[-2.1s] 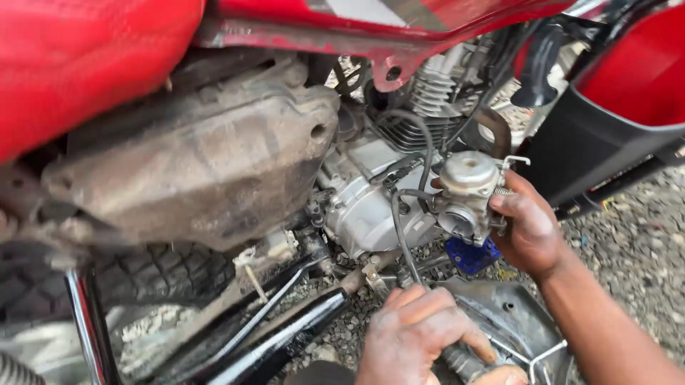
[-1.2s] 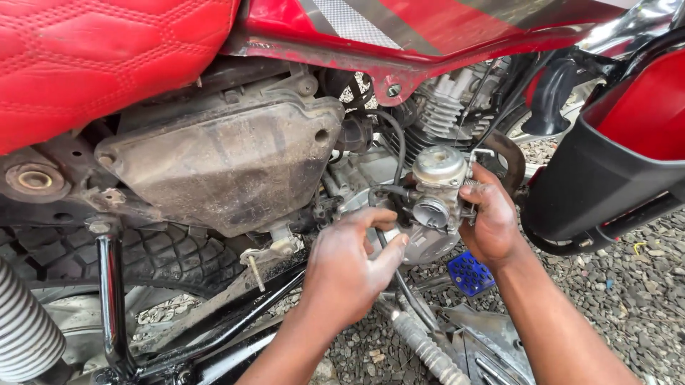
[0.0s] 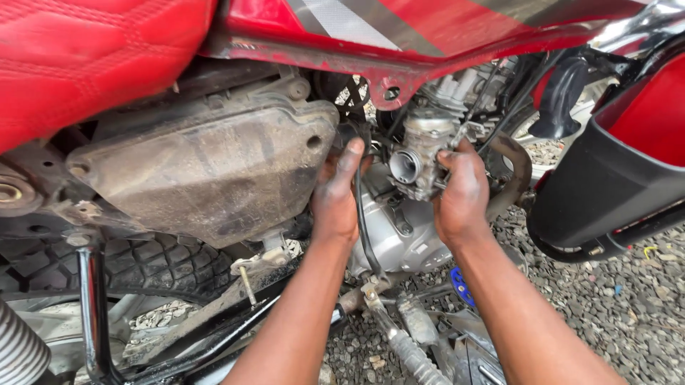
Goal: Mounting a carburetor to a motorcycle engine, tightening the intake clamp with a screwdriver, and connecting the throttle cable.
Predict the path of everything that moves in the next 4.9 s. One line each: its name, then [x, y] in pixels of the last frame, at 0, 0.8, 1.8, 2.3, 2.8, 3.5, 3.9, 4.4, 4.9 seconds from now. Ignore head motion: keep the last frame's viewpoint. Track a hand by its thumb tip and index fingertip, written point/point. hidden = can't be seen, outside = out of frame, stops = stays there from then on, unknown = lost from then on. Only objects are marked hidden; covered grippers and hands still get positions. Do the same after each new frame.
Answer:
silver metal carburetor: [428, 152] [412, 147] [411, 143] [404, 148] [398, 142] [397, 142] [393, 144] [397, 139] [392, 144]
left hand: [363, 143]/[349, 130] [363, 143]/[334, 126] [381, 121]/[344, 144] [384, 114]/[359, 129] [390, 98]/[357, 134] [367, 111]/[351, 115] [369, 110]/[347, 119] [369, 104]/[348, 128] [367, 115]/[343, 137]
right hand: [440, 155]/[431, 127] [418, 157]/[445, 142] [403, 151]/[415, 129] [389, 170]/[414, 134] [382, 166]/[407, 135] [377, 173]/[411, 124] [383, 172]/[413, 135] [388, 171]/[411, 149] [388, 170]/[401, 144]

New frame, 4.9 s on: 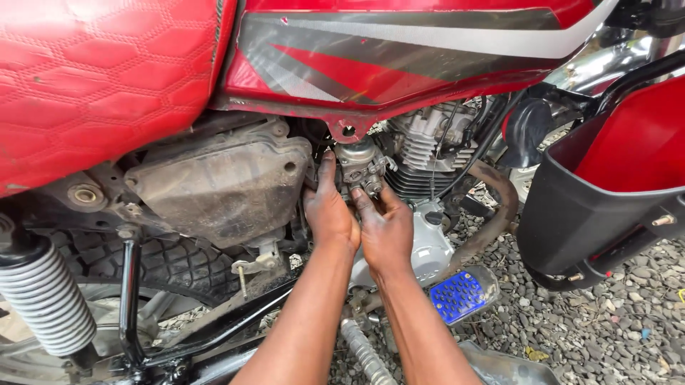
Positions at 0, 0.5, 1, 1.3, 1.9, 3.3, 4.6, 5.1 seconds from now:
left hand: [331, 145]/[324, 163] [329, 145]/[318, 162] [328, 147]/[318, 159] [323, 149]/[313, 161] [332, 147]/[312, 162] [343, 158]/[319, 162] [363, 180]/[341, 171] [335, 179]/[323, 182]
right hand: [354, 188]/[369, 169] [349, 178]/[354, 165] [355, 185]/[364, 178] [356, 183]/[364, 176] [353, 179]/[360, 171] [343, 173]/[349, 171] unknown

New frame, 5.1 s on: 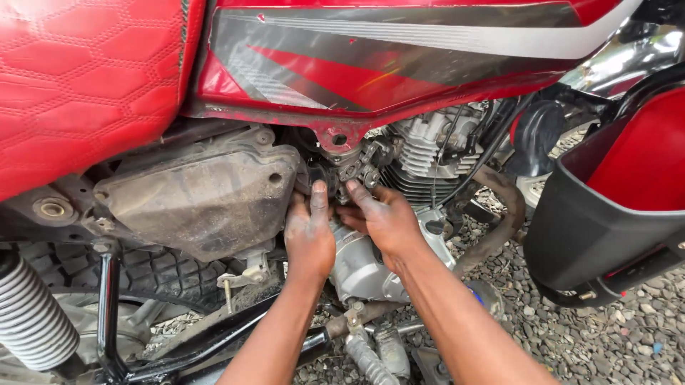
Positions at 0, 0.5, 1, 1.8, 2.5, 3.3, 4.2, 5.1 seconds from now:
left hand: [321, 187]/[311, 187] [322, 184]/[313, 176] [330, 186]/[315, 173] [301, 175]/[314, 167] [331, 177]/[313, 169] [338, 176]/[315, 168] [332, 172]/[307, 169] [317, 146]/[323, 158]
right hand: [347, 184]/[348, 194] [355, 174]/[345, 197] [344, 189]/[354, 210] [318, 193]/[356, 193] [335, 194]/[357, 190] [332, 197]/[363, 190] [347, 192]/[364, 189] [449, 226]/[459, 208]

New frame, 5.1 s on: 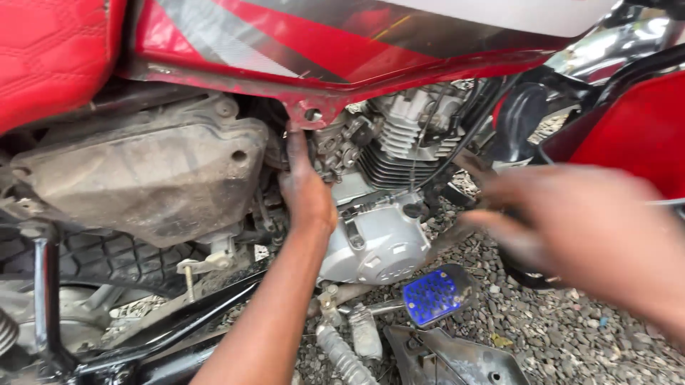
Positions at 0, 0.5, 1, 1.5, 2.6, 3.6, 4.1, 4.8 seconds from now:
left hand: [295, 125]/[302, 138] [289, 120]/[288, 133] [293, 123]/[295, 140] [290, 120]/[297, 136] [293, 133]/[289, 131] [317, 161]/[301, 150] [321, 158]/[293, 152] [317, 166]/[286, 154]

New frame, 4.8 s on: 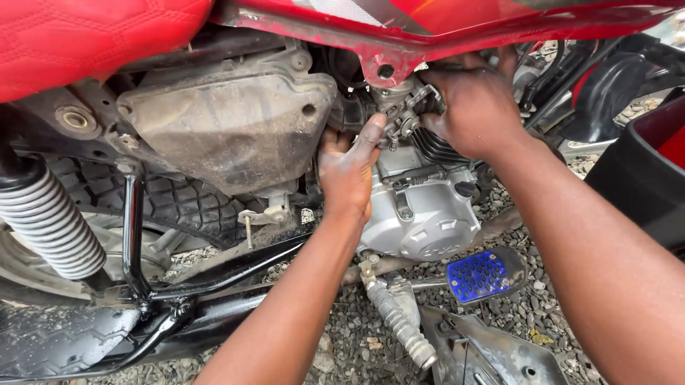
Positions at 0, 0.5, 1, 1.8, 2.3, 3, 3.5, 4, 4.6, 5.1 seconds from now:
red-handled screwdriver: hidden hidden hidden hidden hidden outside outside [562, 253] [480, 200] [482, 188]
left hand: [378, 124]/[344, 115] [378, 120]/[352, 112] [386, 122]/[352, 117] [368, 125]/[348, 116] [384, 130]/[352, 136] [474, 187]/[467, 200] [474, 185]/[471, 185] [455, 157]/[470, 169] [446, 146]/[455, 129] [401, 157]/[392, 157]
right hand: [422, 124]/[421, 80] [420, 121]/[417, 82] [423, 122]/[424, 81] [533, 356]/[534, 366] unknown

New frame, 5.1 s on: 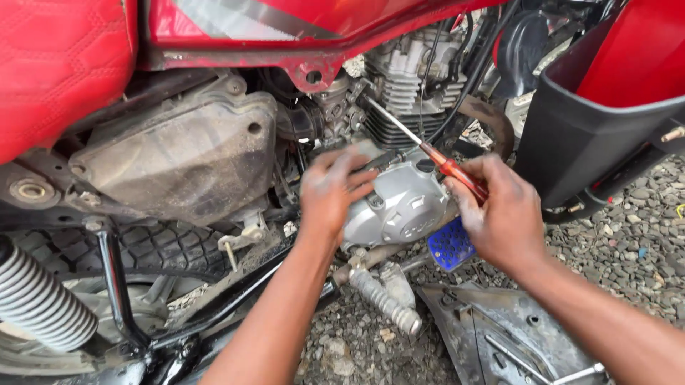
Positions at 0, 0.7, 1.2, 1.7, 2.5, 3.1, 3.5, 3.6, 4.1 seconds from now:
left hand: [355, 145]/[351, 148] [345, 113]/[347, 108] [343, 118]/[343, 114] [344, 118]/[341, 113] [345, 118]/[341, 112] [345, 119]/[339, 111] [344, 119]/[340, 111] stops
right hand: [449, 185]/[464, 174] [447, 176]/[457, 178] [441, 173]/[453, 178] [443, 181]/[452, 174] [443, 178]/[452, 180] [442, 179]/[458, 170] [441, 180]/[452, 171] [441, 177]/[453, 166] [439, 174]/[448, 182]

